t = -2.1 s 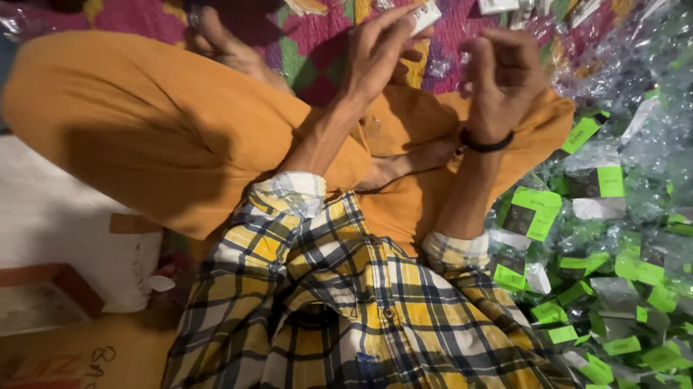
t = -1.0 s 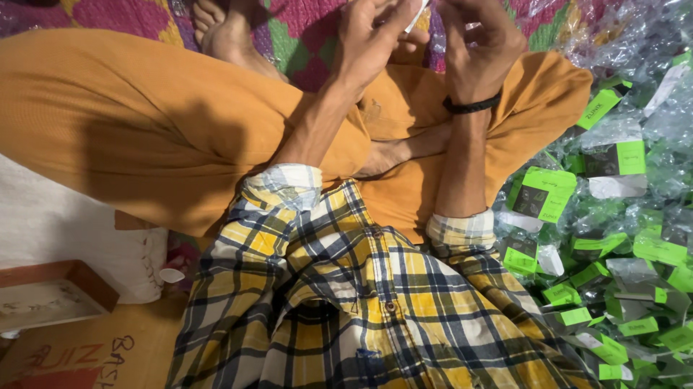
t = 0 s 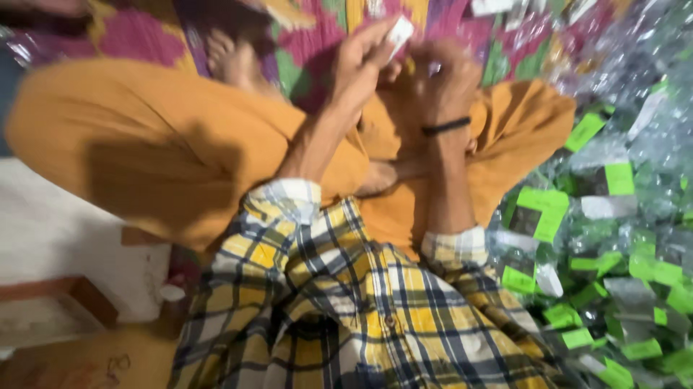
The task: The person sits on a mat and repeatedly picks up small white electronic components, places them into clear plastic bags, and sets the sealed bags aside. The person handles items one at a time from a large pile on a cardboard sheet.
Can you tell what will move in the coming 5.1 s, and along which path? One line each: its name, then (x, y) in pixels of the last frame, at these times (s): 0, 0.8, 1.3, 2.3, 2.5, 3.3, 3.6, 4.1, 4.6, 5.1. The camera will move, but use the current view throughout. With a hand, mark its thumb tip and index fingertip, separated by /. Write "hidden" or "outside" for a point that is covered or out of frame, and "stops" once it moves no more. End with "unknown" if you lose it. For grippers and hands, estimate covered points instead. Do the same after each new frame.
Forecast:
small white electronic component: (398, 35) (414, 28) (414, 29) (377, 48) (367, 55) (373, 49) (377, 49) (395, 57) (361, 50) (372, 37)
left hand: (394, 38)/(401, 17) (397, 16)/(403, 20) (406, 13)/(414, 10) (377, 24)/(370, 11) (372, 22)/(362, 7) (376, 22)/(364, 19) (375, 29)/(362, 26) (384, 35)/(370, 33) (356, 26)/(342, 25) (387, 42)/(378, 15)
right hand: (423, 43)/(418, 39) (429, 57)/(426, 47) (437, 49)/(438, 42) (399, 56)/(398, 48) (390, 59)/(390, 52) (391, 57)/(389, 51) (377, 68)/(375, 63) (379, 83)/(375, 83) (357, 80)/(357, 80) (435, 56)/(424, 52)

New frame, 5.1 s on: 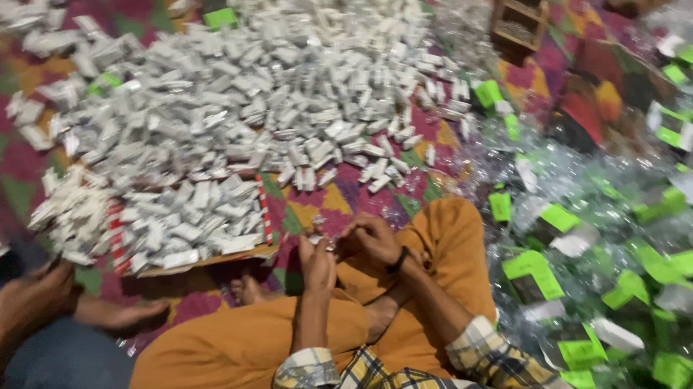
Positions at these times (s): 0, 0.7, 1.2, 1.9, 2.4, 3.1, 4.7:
small white electronic component: (317, 241) (329, 235) (332, 234) (340, 226) (339, 230) (325, 234) (305, 236)
small clear plastic bag: hidden hidden hidden (350, 222) (349, 226) (336, 227) hidden
left hand: (327, 238)/(313, 229) (340, 236)/(327, 229) (341, 235)/(331, 229) (349, 228)/(341, 215) (348, 232)/(340, 218) (327, 233)/(333, 224) (314, 235)/(302, 224)
right hand: (353, 231)/(346, 233) (346, 242)/(344, 234) (345, 245)/(346, 234) (355, 231)/(359, 225) (353, 233)/(360, 228) (341, 227)/(342, 217) (500, 176)/(498, 167)

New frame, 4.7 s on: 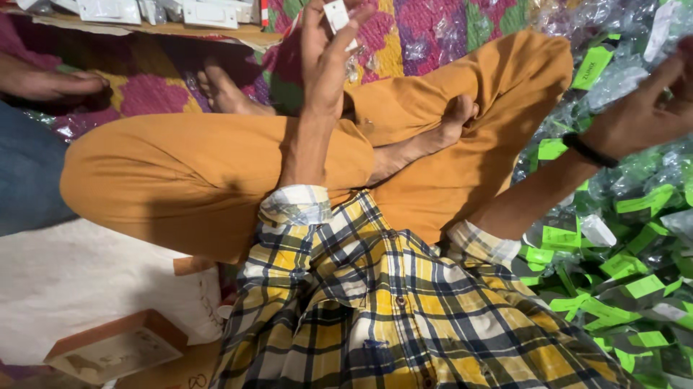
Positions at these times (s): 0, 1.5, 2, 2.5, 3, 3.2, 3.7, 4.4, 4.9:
small white electronic component: hidden outside outside outside (479, 0) hidden hidden hidden hidden
left hand: (354, 26)/outside (354, 27)/(353, 18) (350, 28)/(349, 23) (347, 32)/(350, 15) (368, 61)/(372, 19) (368, 63)/(377, 15) (383, 77)/(381, 57) (365, 63)/(367, 56) (369, 58)/(371, 40)
right hand: (673, 48)/(691, 29) outside outside (456, 3)/outside outside (469, 6)/(452, 13) (460, 5)/(457, 2) outside outside

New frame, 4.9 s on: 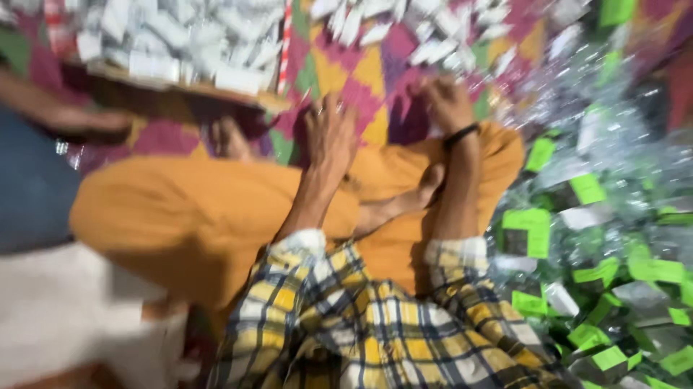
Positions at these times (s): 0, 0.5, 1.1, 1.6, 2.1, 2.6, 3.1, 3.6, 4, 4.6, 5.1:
small white electronic component: hidden (400, 108) (380, 98) (367, 116) (360, 112) (369, 114) (353, 112) (358, 116) (356, 113) (355, 121) (366, 103)
left hand: (353, 124)/(355, 111) (401, 122)/(400, 93) (388, 106)/(375, 87) (373, 98)/(365, 95) (370, 94)/(359, 84) (365, 94)/(365, 77) (343, 91)/(337, 76) (353, 94)/(340, 72) (353, 90)/(337, 72) (355, 99)/(350, 91) (364, 93)/(361, 84)
right hand: (425, 82)/(421, 86) (411, 84)/(406, 78) (421, 107)/(423, 84) (411, 95)/(417, 84) (410, 93)/(410, 87) (406, 97)/(403, 92) (382, 116)/(384, 103) (376, 110)/(376, 100) (370, 114)/(371, 107) (364, 132)/(365, 135) (408, 117)/(406, 116)

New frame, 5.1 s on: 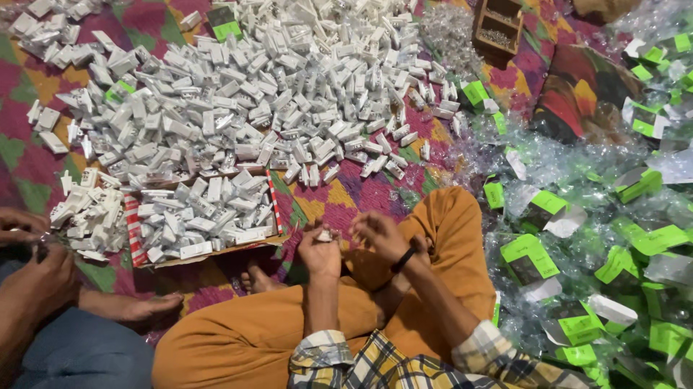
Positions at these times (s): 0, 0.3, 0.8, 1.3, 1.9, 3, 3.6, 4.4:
small white electronic component: (324, 236) (340, 234) (339, 225) (341, 229) (371, 227) (347, 243) (318, 242) (342, 235)
small clear plastic bag: hidden hidden hidden hidden (381, 218) (355, 230) hidden hidden
left hand: (319, 230)/(315, 225) (336, 224)/(335, 222) (350, 230)/(345, 225) (346, 230)/(345, 226) (373, 227)/(375, 224) (344, 231)/(346, 229) (330, 235)/(321, 230) (354, 237)/(340, 218)
right hand: (357, 231)/(356, 231) (357, 225)/(351, 221) (353, 230)/(353, 222) (355, 224)/(359, 221) (387, 214)/(387, 214) (361, 210)/(363, 216) (452, 174)/(463, 169) (397, 221)/(398, 203)

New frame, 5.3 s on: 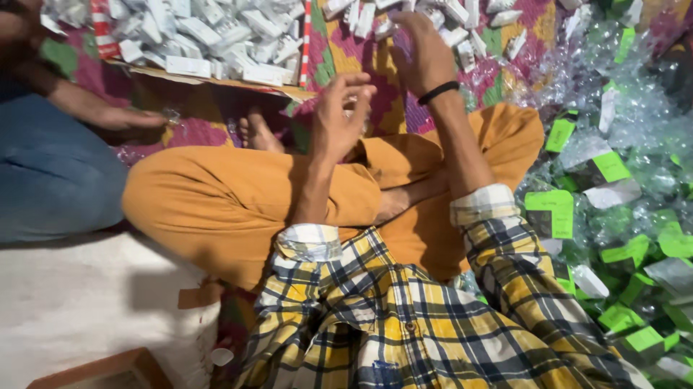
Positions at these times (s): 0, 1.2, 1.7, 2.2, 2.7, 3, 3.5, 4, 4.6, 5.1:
small white electronic component: hidden (351, 78) (348, 70) (370, 78) (391, 71) (374, 72) (356, 87) (356, 89) (341, 95) (339, 103)
left hand: (366, 89)/(363, 75) (346, 68)/(366, 65) (334, 55)/(360, 56) (355, 70)/(349, 56) (386, 75)/(370, 63) (386, 83)/(385, 48) (352, 63)/(354, 49) (356, 66)/(354, 47) (338, 69)/(341, 58) (338, 82)/(336, 69)
right hand: (395, 43)/(401, 14) (397, 91)/(385, 77) (382, 79)/(380, 68) (400, 78)/(403, 71) (413, 74)/(413, 65) (405, 75)/(405, 68) (377, 86)/(377, 77) (364, 89)/(364, 82) (355, 96)/(351, 88) (349, 111)/(355, 108)

